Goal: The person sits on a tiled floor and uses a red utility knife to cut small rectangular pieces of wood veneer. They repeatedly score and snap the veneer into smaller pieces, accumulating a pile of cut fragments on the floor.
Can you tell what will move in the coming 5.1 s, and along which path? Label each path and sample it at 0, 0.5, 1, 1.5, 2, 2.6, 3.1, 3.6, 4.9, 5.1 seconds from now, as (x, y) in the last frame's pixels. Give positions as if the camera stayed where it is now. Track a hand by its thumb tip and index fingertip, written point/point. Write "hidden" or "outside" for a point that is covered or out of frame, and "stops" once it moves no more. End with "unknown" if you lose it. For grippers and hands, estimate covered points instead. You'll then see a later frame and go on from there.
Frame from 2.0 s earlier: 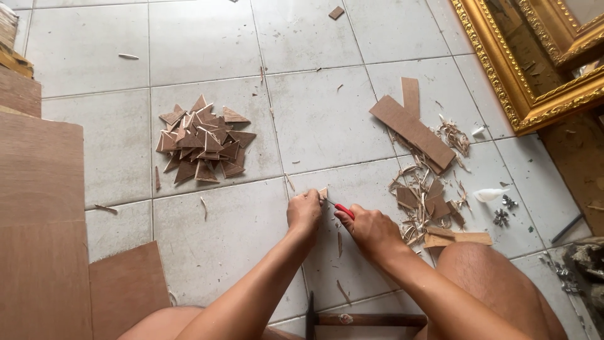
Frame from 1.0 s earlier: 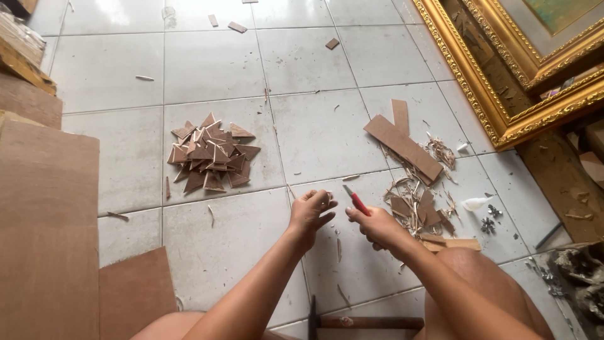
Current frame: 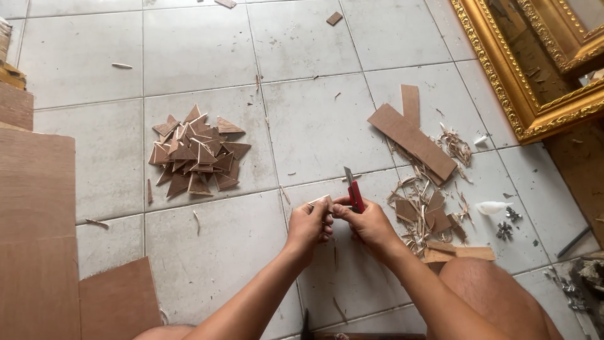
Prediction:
red utility knife: (355, 194) (333, 214) (340, 223) (339, 222) (338, 222) (336, 222) (335, 218) (331, 218) (290, 196) (279, 200)
small pale veneer piece: (320, 201) (312, 203) (311, 205) (311, 205) (312, 204) (311, 205) (313, 206) (314, 206) (251, 163) (206, 159)
left hand: (325, 200)/(332, 213) (303, 199)/(314, 209) (305, 202)/(313, 210) (305, 203)/(313, 210) (306, 204)/(314, 210) (306, 205)/(315, 212) (304, 204)/(315, 214) (306, 203)/(316, 216) (249, 158)/(259, 171) (200, 158)/(211, 173)
right hand: (331, 205)/(336, 205) (333, 213)/(339, 234) (336, 221)/(346, 238) (335, 221)/(345, 238) (335, 222)/(344, 239) (330, 222)/(343, 237) (333, 221)/(343, 241) (328, 218)/(341, 238) (277, 181)/(273, 179) (274, 191)/(270, 177)

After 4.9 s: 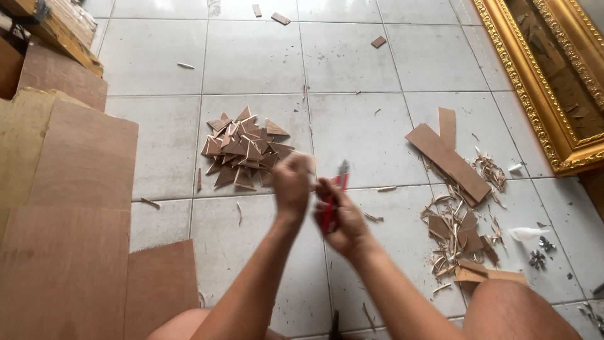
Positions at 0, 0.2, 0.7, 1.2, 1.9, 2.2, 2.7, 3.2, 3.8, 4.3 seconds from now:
red utility knife: (334, 198) (321, 202) (356, 197) (429, 216) (289, 139) (321, 165) (491, 186) (495, 183) (479, 186) (507, 193)
small pale veneer piece: (305, 162) (266, 154) (296, 168) (317, 168) hidden hidden hidden hidden hidden hidden
wide long veneer strip: (448, 162) (448, 162) (448, 162) (448, 162) (448, 162) (448, 162) (448, 162) (448, 160) (446, 162) (467, 159)
left hand: (304, 157)/(311, 170) (260, 152)/(269, 167) (292, 160)/(300, 180) (311, 163)/(319, 167) (268, 164)/(292, 172) (312, 160)/(330, 174) (375, 211)/(372, 198) (367, 195)/(371, 186) (365, 193)/(369, 182) (364, 190)/(369, 180)
right hand: (324, 183)/(320, 181) (319, 193)/(315, 179) (345, 191)/(353, 170) (427, 208)/(435, 200) (274, 145)/(275, 153) (306, 173)/(305, 169) (471, 196)/(476, 189) (468, 194)/(497, 179) (454, 199)/(478, 183) (487, 196)/(492, 193)

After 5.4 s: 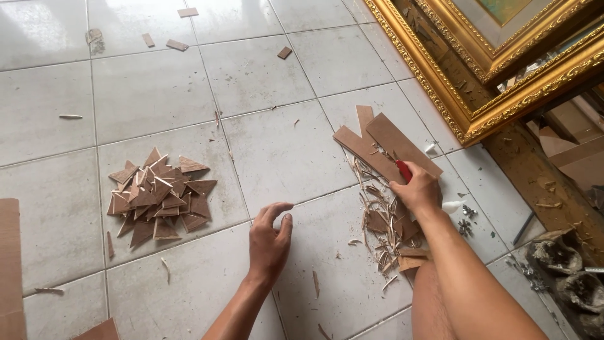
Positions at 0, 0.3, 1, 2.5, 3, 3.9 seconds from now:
red utility knife: (403, 170) (395, 175) (408, 169) (371, 221) (315, 228) (294, 222)
medium veneer strip: (368, 155) (368, 155) (370, 156) (266, 236) (259, 240) (260, 241)
left hand: (288, 216)/(295, 207) (288, 214)/(292, 202) (286, 213)/(290, 201) (270, 254)/(259, 230) (280, 246)/(276, 228) (281, 239)/(279, 234)
right hand: (390, 183)/(401, 165) (383, 187)/(393, 170) (388, 183)/(399, 169) (355, 220)/(356, 207) (308, 238)/(311, 233) (300, 236)/(307, 230)

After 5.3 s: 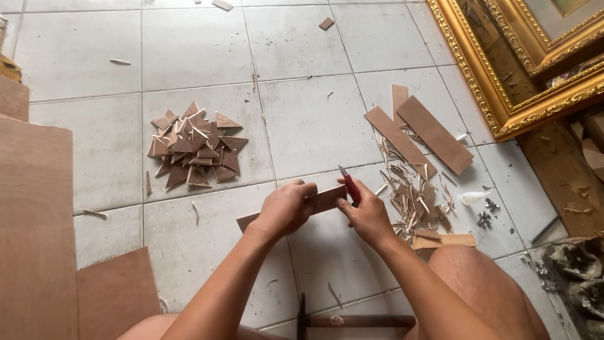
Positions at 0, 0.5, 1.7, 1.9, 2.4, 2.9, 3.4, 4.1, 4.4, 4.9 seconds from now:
red utility knife: (351, 186) (343, 182) (349, 179) (366, 182) (334, 192) (323, 187) (323, 188) (329, 200) (331, 216) (346, 182)
medium veneer strip: (292, 208) (290, 208) (299, 208) (312, 189) (299, 191) (301, 190) (301, 191) (302, 190) (300, 193) (302, 204)
left hand: (316, 208)/(316, 199) (312, 194)/(311, 195) (314, 186)/(318, 177) (281, 159)/(285, 165) (310, 202)/(310, 190) (316, 197)/(309, 192) (315, 198)/(309, 194) (312, 194)/(306, 194) (311, 199)/(307, 186) (318, 201)/(317, 202)
right hand: (336, 200)/(338, 185) (328, 191)/(334, 187) (323, 189)/(329, 183) (344, 181)/(348, 180) (332, 199)/(338, 195) (329, 197)/(332, 198) (328, 198)/(333, 197) (337, 211)/(339, 210) (333, 226)/(338, 228) (337, 194)/(338, 185)

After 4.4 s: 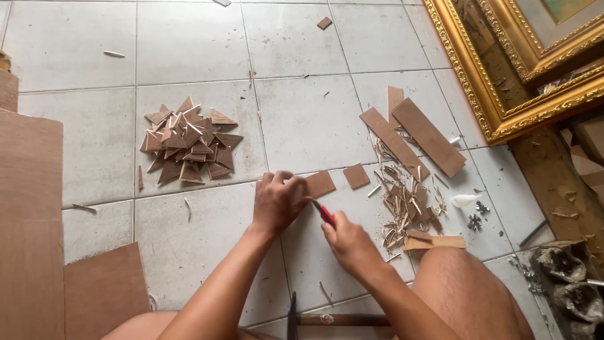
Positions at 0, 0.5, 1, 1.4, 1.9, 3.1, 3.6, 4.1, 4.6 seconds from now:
red utility knife: (326, 214) (341, 181) (377, 164) (365, 169) (329, 187) (321, 203) (342, 184) (344, 182) (379, 179)
medium veneer strip: (295, 191) (297, 202) (285, 202) (292, 196) (294, 187) (300, 185) (306, 196) (313, 186) (317, 194)
left hand: (306, 197)/(302, 184) (312, 199)/(312, 200) (307, 183)/(305, 181) (304, 189)/(313, 161) (309, 203)/(302, 185) (305, 190)/(298, 192) (311, 202)/(312, 192) (318, 191)/(323, 188) (315, 180)/(320, 181)
right hand: (328, 224)/(332, 226) (332, 193)/(333, 184) (363, 173)/(366, 168) (352, 174)/(353, 168) (323, 197)/(324, 193) (332, 220)/(332, 216) (326, 201)/(332, 180) (331, 192)/(336, 188) (356, 173)/(359, 178)

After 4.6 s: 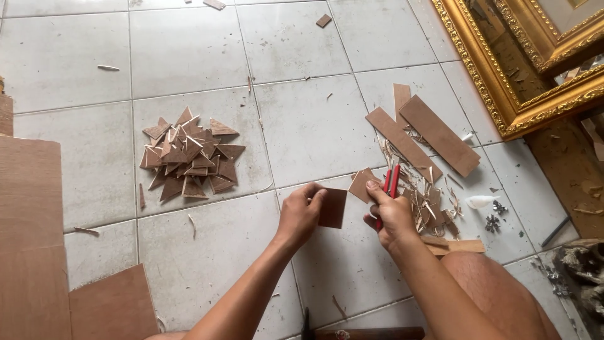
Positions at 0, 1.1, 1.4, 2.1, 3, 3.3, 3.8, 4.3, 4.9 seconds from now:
red utility knife: (390, 187) (373, 177) (360, 178) (348, 195) (333, 199) (329, 200) (330, 207) (354, 221) (324, 265)
medium veneer strip: (326, 207) (326, 202) (325, 205) (305, 181) (314, 196) (318, 196) (318, 197) (323, 239) (315, 281)
small square veneer piece: (364, 187) (380, 180) stops
left hand: (323, 193)/(328, 192) (322, 186)/(326, 185) (332, 197)/(333, 191) (302, 184)/(293, 180) (318, 208)/(312, 204) (318, 207)/(309, 204) (317, 205)/(304, 209) (318, 240)/(315, 233) (314, 290)/(322, 278)
right hand: (365, 182)/(369, 186) (343, 178)/(350, 187) (342, 180)/(342, 190) (333, 196)/(337, 217) (334, 212)/(340, 210) (331, 213)/(339, 212) (335, 223)/(341, 222) (348, 243)/(353, 233) (330, 281)/(333, 278)

